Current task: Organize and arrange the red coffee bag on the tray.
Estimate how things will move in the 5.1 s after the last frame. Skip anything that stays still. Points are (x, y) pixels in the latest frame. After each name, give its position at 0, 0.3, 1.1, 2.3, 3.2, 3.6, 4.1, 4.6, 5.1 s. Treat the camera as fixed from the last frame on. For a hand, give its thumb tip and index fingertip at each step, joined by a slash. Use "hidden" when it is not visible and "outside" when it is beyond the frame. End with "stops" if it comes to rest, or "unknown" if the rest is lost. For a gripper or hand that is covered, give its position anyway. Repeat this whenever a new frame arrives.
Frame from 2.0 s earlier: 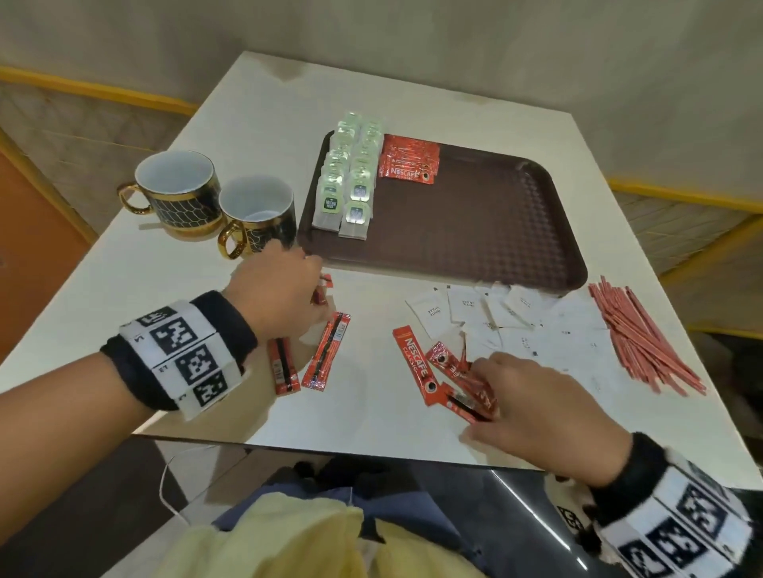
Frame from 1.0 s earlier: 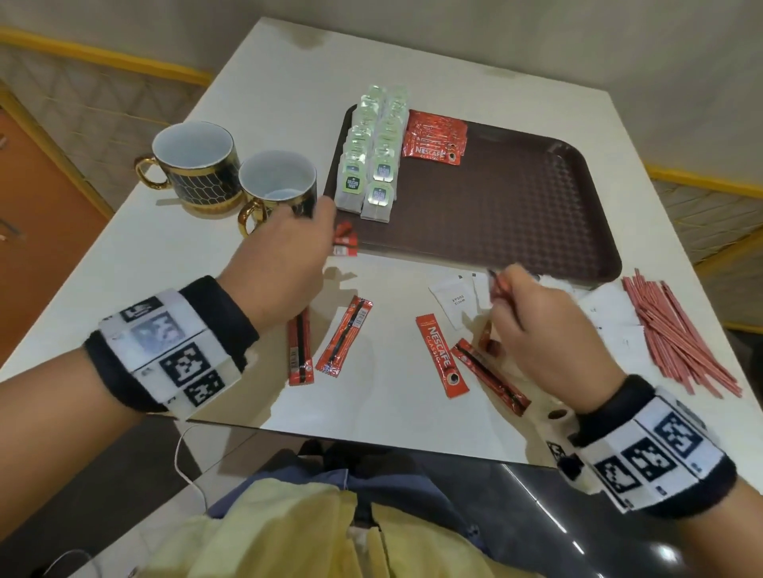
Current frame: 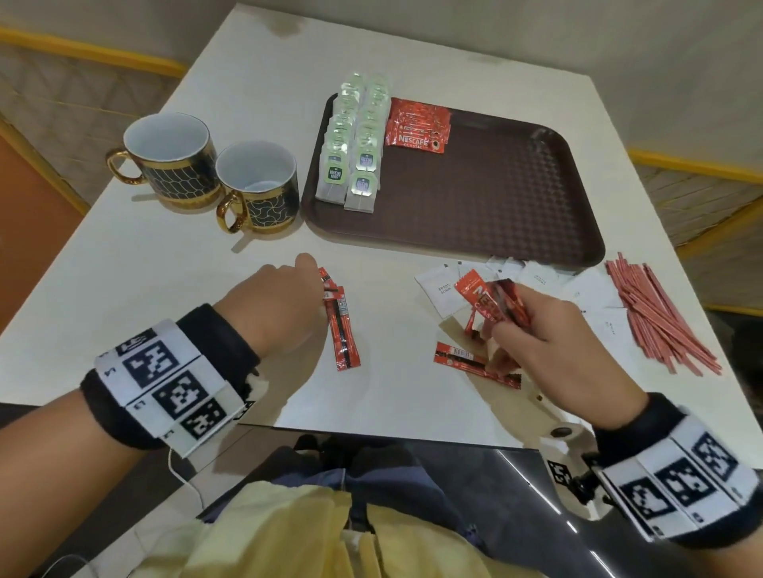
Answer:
bunch of red coffee sachets: (325, 286) (345, 284) (360, 224) (387, 146) (368, 118) (358, 129) (343, 141) (298, 145) (311, 157)
small bunch of red coffee sachets: (492, 300) (483, 346) (466, 251) (432, 166) (456, 118) (483, 104) (455, 84) (439, 99) (423, 115)
red Nescafe sachet: (341, 328) (343, 337) hidden (377, 266) (377, 266) (377, 266) (377, 266) (356, 276) (383, 132)
left hand: (312, 298)/(304, 285) (358, 292)/(317, 272) (356, 241)/(353, 239) (430, 117)/(426, 146) (403, 78)/(416, 66) (403, 107)/(394, 105) (389, 110)/(385, 123) (321, 116)/(338, 126) (328, 123)/(335, 113)
right hand: (493, 322)/(494, 330) (490, 354)/(490, 354) (447, 248)/(441, 257) (410, 150)/(392, 185) (435, 118)/(439, 142) (436, 132)/(453, 139) (407, 112)/(410, 120) (375, 294)/(377, 274) (388, 144)/(404, 154)

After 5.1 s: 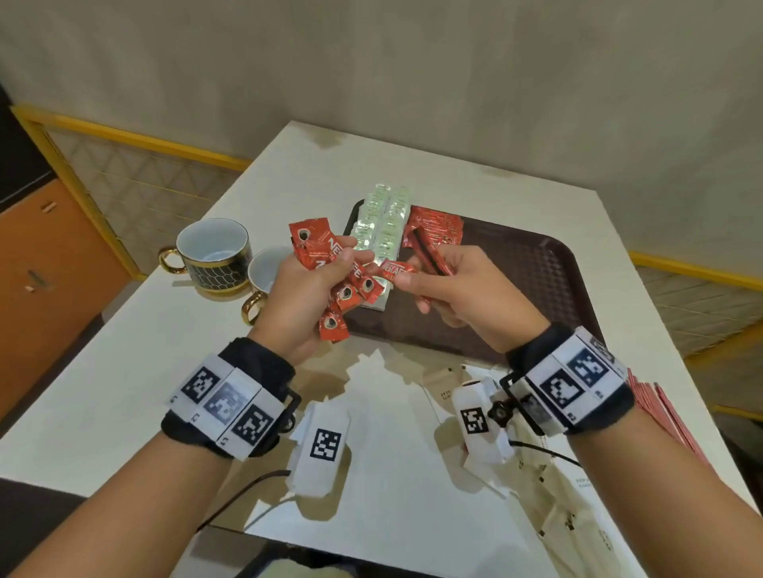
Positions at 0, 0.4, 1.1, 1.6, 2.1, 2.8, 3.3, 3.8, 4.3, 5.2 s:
bunch of red coffee sachets: (330, 274) (351, 265) (348, 261) (365, 264) (370, 252) (383, 240) (370, 254) (364, 260) (379, 281) (375, 305)
small bunch of red coffee sachets: (429, 253) (431, 249) (477, 247) (472, 245) (488, 237) (454, 233) (438, 230) (449, 217) (452, 251) (457, 267)
red Nescafe sachet: (391, 272) (390, 250) (424, 248) (430, 256) (433, 257) (441, 247) (424, 250) (428, 249) stops
left hand: (348, 249)/(355, 240) (367, 243)/(395, 237) (372, 230)/(384, 233) (397, 232)/(406, 244) (411, 245)/(400, 238) (418, 248)/(401, 243) (403, 257)/(396, 253) (395, 253)/(387, 253) (401, 268)/(417, 262) (409, 299)/(427, 297)
right hand: (397, 274)/(411, 282) (409, 259)/(415, 271) (442, 261)/(448, 266) (438, 263)/(440, 265) (456, 252)/(452, 253) (442, 259)/(448, 249) (428, 258)/(439, 247) (424, 238)/(443, 229) (462, 254)/(453, 241) (485, 247)/(487, 239)

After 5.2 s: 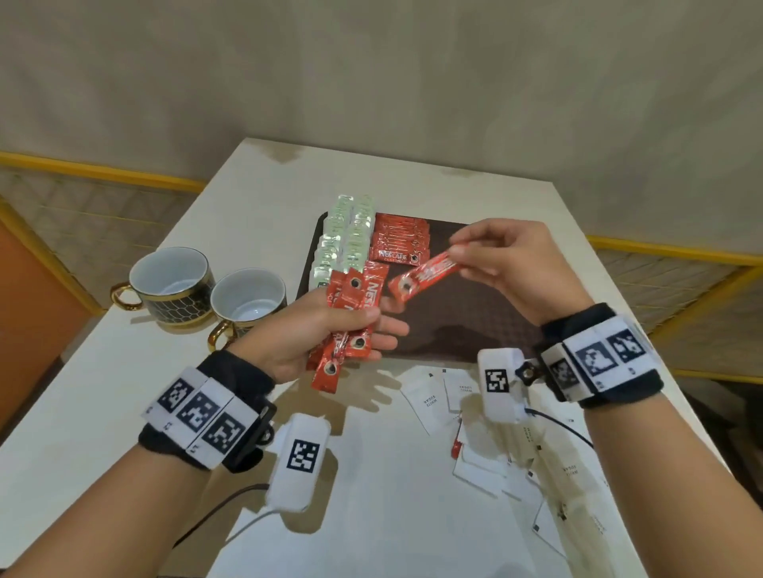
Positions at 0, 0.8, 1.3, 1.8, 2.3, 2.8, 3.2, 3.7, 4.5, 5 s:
bunch of red coffee sachets: (347, 322) (338, 306) (341, 321) (331, 304) (331, 299) (324, 308) stops
small bunch of red coffee sachets: (426, 274) (371, 310) (394, 291) (406, 295) (400, 294) (434, 244) (427, 246) (445, 259) (400, 275) (396, 299)
left hand: (381, 312)/(399, 307) (360, 274)/(369, 272) (369, 284)/(371, 267) (382, 279)/(375, 290) (380, 301)/(376, 290) (365, 283)/(362, 290) (365, 280)/(371, 283) (355, 280)/(363, 279) (361, 294)/(364, 289) (367, 268)/(368, 278)
right hand: (450, 252)/(452, 243) (400, 301)/(397, 306) (419, 288)/(415, 291) (422, 291)/(427, 277) (408, 293)/(408, 262) (458, 245)/(447, 235) (447, 250)/(441, 230) (448, 265)/(454, 259) (408, 277)/(397, 272) (387, 302)/(404, 289)

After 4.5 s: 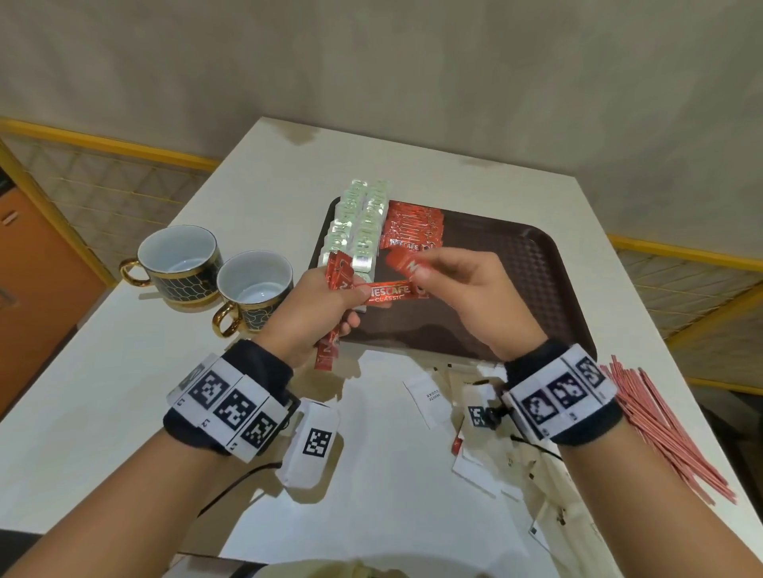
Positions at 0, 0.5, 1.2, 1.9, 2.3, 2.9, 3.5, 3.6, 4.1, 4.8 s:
bunch of red coffee sachets: (334, 298) (335, 295) (315, 304) (340, 300) (319, 297) (322, 296) (326, 297) (323, 296) (361, 290) (333, 270)
small bunch of red coffee sachets: (409, 265) (403, 290) (431, 253) (378, 289) (408, 288) (423, 277) (394, 291) (395, 286) (415, 287) (415, 252)
left hand: (368, 283)/(371, 277) (375, 256)/(376, 266) (340, 265)/(343, 276) (365, 271)/(374, 257) (360, 245)/(363, 268) (358, 262)/(359, 277) (375, 278)/(366, 276) (369, 276)/(363, 276) (394, 283)/(401, 281) (368, 268)/(368, 263)
right hand: (418, 268)/(406, 262) (394, 292)/(413, 280) (441, 266)/(439, 259) (384, 299)/(381, 301) (414, 296)/(414, 295) (430, 284)/(426, 281) (399, 296)/(404, 273) (408, 290)/(409, 267) (426, 280)/(420, 264) (424, 265)/(415, 240)

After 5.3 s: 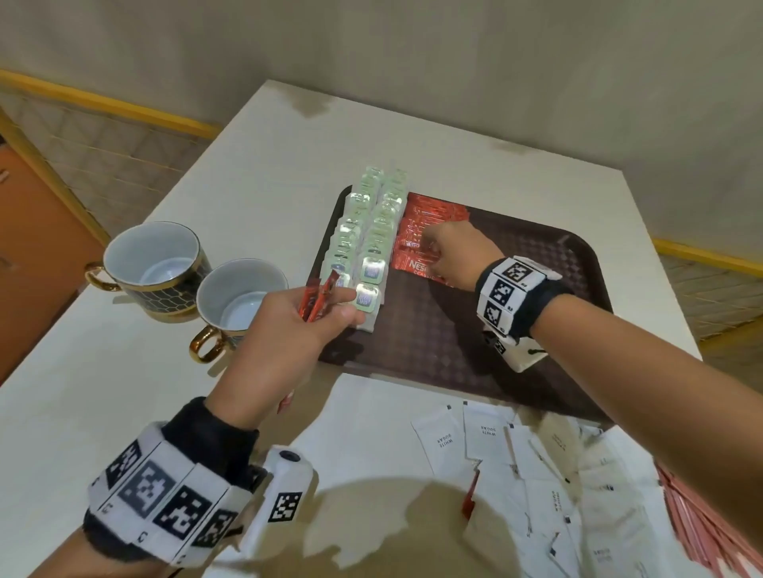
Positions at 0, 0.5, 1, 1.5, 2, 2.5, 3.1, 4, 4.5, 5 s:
bunch of red coffee sachets: (315, 303) (316, 310) (308, 312) (307, 322) (335, 339) (359, 365) (388, 364) (371, 352) (415, 364) (430, 389)
left hand: (361, 300)/(364, 290) (356, 307)/(364, 300) (348, 303)/(356, 296) (342, 305)/(350, 294) (356, 326)/(373, 297) (386, 308)/(422, 315) (405, 303)/(454, 324) (373, 290)/(408, 311) (392, 327)/(389, 332) (452, 379)/(465, 404)
right hand: (438, 265)/(427, 252) (426, 276)/(423, 239) (424, 276)/(427, 237) (425, 269)/(426, 250) (425, 241)/(429, 225) (454, 270)/(447, 262) (428, 353)/(408, 329) (464, 345)/(475, 351) (464, 354)/(458, 349) (458, 363)/(451, 374)

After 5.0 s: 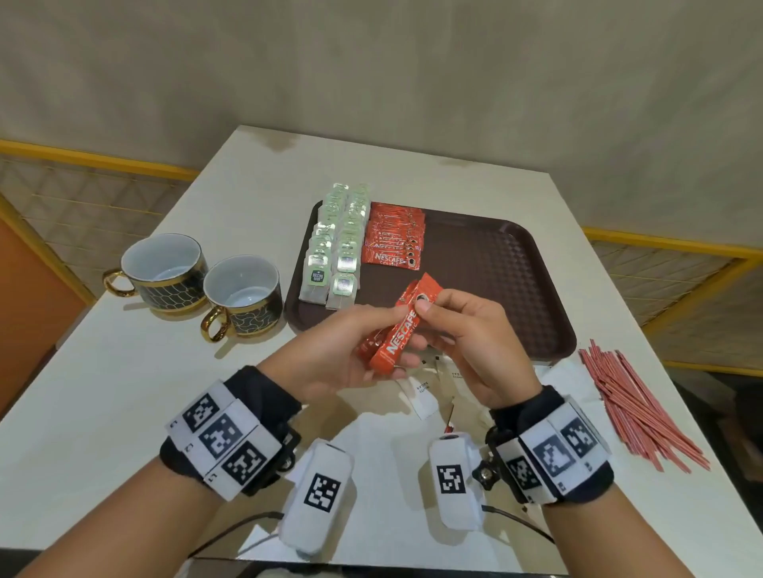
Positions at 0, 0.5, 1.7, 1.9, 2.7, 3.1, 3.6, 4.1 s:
bunch of red coffee sachets: (399, 324) (393, 335) (395, 315) (385, 317) (388, 263) (387, 261) (390, 263) (395, 266)
pile of white sugar packets: (496, 415) (496, 415) (496, 415) (496, 415) (496, 415) (496, 415) (496, 415) (514, 427)
left hand: (413, 308)/(427, 330) (428, 328)/(426, 340) (408, 336)/(396, 350) (405, 335)/(385, 347) (359, 323)/(359, 313) (361, 325)/(362, 315) (366, 328)/(365, 318) (436, 398)/(435, 371)
right hand: (418, 302)/(415, 315) (414, 308)/(404, 278) (399, 328)/(390, 306) (390, 324)/(382, 316) (399, 261)/(392, 252) (390, 261)/(390, 245) (399, 265)/(392, 241) (462, 489)/(458, 391)

